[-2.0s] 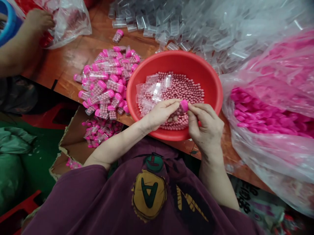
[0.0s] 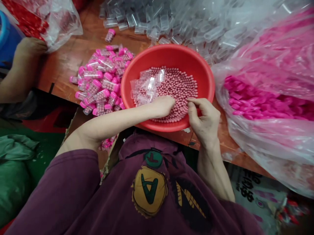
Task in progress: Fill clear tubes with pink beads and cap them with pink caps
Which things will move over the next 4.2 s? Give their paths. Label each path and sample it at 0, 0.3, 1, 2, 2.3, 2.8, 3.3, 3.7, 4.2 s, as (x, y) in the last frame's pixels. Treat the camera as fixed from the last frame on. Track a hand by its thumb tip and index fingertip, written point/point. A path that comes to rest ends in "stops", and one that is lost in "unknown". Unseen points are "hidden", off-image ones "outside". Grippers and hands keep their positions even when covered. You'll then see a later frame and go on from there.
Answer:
clear plastic tube: hidden (181, 101) hidden (177, 101) (174, 101) (171, 106) (174, 101) (174, 102) (173, 103)
pink cap: hidden hidden hidden hidden (203, 91) (177, 98) (183, 91) (179, 92) (177, 93)
left hand: (171, 108)/(169, 110) (178, 106)/(183, 105) (174, 98)/(176, 103) (178, 100)/(185, 95) (175, 98)/(181, 93) (177, 97)/(180, 99) (173, 97)/(179, 94) (178, 96)/(179, 95) (179, 95)/(180, 96)

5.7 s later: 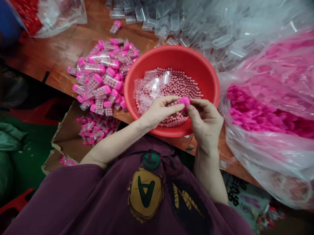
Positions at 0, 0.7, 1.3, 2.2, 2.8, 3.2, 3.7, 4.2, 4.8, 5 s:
pink cap: (184, 101) (182, 102) (178, 102) hidden hidden hidden hidden hidden hidden hidden
clear plastic tube: hidden hidden hidden (163, 104) (173, 100) (178, 99) (188, 98) (200, 96) (179, 106) (180, 109)
left hand: (189, 103)/(187, 100) (192, 102)/(187, 105) (191, 104)/(183, 107) (156, 100)/(156, 101) (167, 97)/(172, 96) (175, 102)/(179, 97) (181, 89)/(181, 93) (197, 107)/(200, 104) (183, 102)/(190, 102) (183, 100)/(191, 104)
right hand: (187, 105)/(191, 98) (169, 114)/(180, 99) (165, 115)/(176, 94) (174, 107)/(170, 103) (176, 106)/(177, 94) (183, 104)/(183, 98) (241, 109)/(237, 108) (243, 113)/(241, 111) (247, 104)/(251, 97) (204, 105)/(210, 96)

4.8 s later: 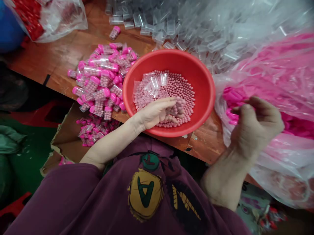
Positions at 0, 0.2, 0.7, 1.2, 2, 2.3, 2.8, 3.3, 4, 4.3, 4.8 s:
clear plastic tube: (176, 107) (176, 110) (175, 111) (175, 111) (174, 111) (174, 110) (172, 104) (173, 108) (169, 108) stops
pink cap: hidden (188, 97) (185, 100) (183, 104) (181, 105) (183, 103) (189, 99) (178, 100) (172, 100) (174, 102) (175, 103)
left hand: (179, 103)/(186, 103) (179, 101)/(187, 104) (177, 104)/(180, 103) (174, 107)/(183, 103) (177, 109)/(183, 108) (173, 109)/(181, 104) (172, 105)/(179, 98) (178, 103)/(179, 102) (175, 99)/(175, 100) (182, 104)/(177, 106) (182, 103)/(175, 106)
right hand: (240, 104)/(243, 97) (198, 105)/(204, 97) (185, 105)/(188, 95) (185, 110)/(185, 102) (183, 108)/(182, 103) (186, 108)/(184, 101) (189, 104)/(190, 95) (181, 104)/(179, 99) (177, 108)/(182, 91) (176, 106)/(176, 101) (164, 114)/(172, 96)

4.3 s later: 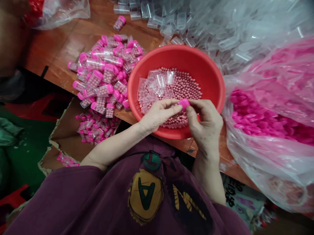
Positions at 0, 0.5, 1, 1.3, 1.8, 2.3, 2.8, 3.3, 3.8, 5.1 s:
clear plastic tube: (179, 112) (177, 112) (177, 114) (177, 112) (171, 110) hidden hidden hidden hidden hidden
pink cap: (184, 104) (184, 104) (182, 106) (182, 104) (175, 104) hidden hidden hidden hidden hidden
left hand: (194, 107)/(186, 108) (192, 105)/(184, 107) (194, 108)/(185, 110) (190, 103)/(186, 103) (191, 102)/(182, 106) (135, 74)/(135, 70) (170, 106)/(174, 108) (164, 112)/(167, 111) (176, 106)/(176, 113) (179, 111)/(186, 102)
right hand: (185, 108)/(186, 102) (170, 115)/(181, 96) (169, 115)/(180, 102) (168, 117)/(181, 94) (165, 111)/(171, 102) (205, 100)/(202, 95) (193, 103)/(190, 100) (200, 102)/(192, 101) (203, 102)/(194, 101) (229, 110)/(226, 103)

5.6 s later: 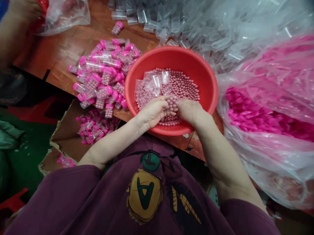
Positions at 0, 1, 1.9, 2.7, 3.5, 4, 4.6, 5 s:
clear plastic tube: (171, 105) (171, 103) (172, 103) (174, 106) (173, 112) (174, 110) (168, 102) (172, 102)
pink cap: hidden hidden hidden hidden hidden (242, 107) (180, 104) (197, 98)
left hand: (171, 109)/(175, 99) (171, 109)/(175, 98) (172, 106)/(175, 99) (181, 95)/(179, 103) (183, 101)/(179, 106) (186, 99)/(178, 104) (185, 105)/(173, 99) (181, 107)/(178, 99)
right hand: (179, 105)/(175, 108) (177, 101)/(172, 94) (182, 105)/(180, 101) (234, 108)/(231, 101) (233, 107)/(240, 103) (248, 111)/(249, 104) (181, 110)/(185, 101) (192, 102)/(195, 94)

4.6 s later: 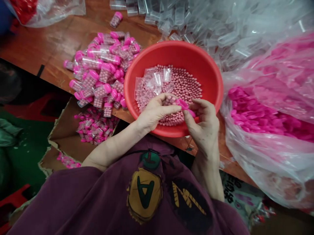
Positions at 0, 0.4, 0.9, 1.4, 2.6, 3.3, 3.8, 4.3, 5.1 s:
clear plastic tube: (170, 102) (175, 103) (178, 106) (179, 107) (177, 110) (175, 110) hidden hidden hidden
pink cap: (183, 104) (201, 98) (186, 99) (186, 100) (182, 103) (180, 103) hidden hidden hidden
left hand: (189, 106)/(175, 100) (184, 108)/(181, 99) (185, 104)/(186, 102) (184, 103)/(186, 103) (186, 104)/(185, 104) (194, 104)/(186, 108) (100, 62)/(94, 53) (168, 98)/(169, 85) (167, 93)/(170, 98)
right hand: (184, 111)/(188, 102) (197, 104)/(200, 95) (185, 103)/(184, 97) (189, 103)/(184, 97) (175, 113)/(179, 97) (166, 114)/(178, 99) (180, 93)/(177, 89) (169, 102)/(170, 95) (240, 105)/(240, 99)

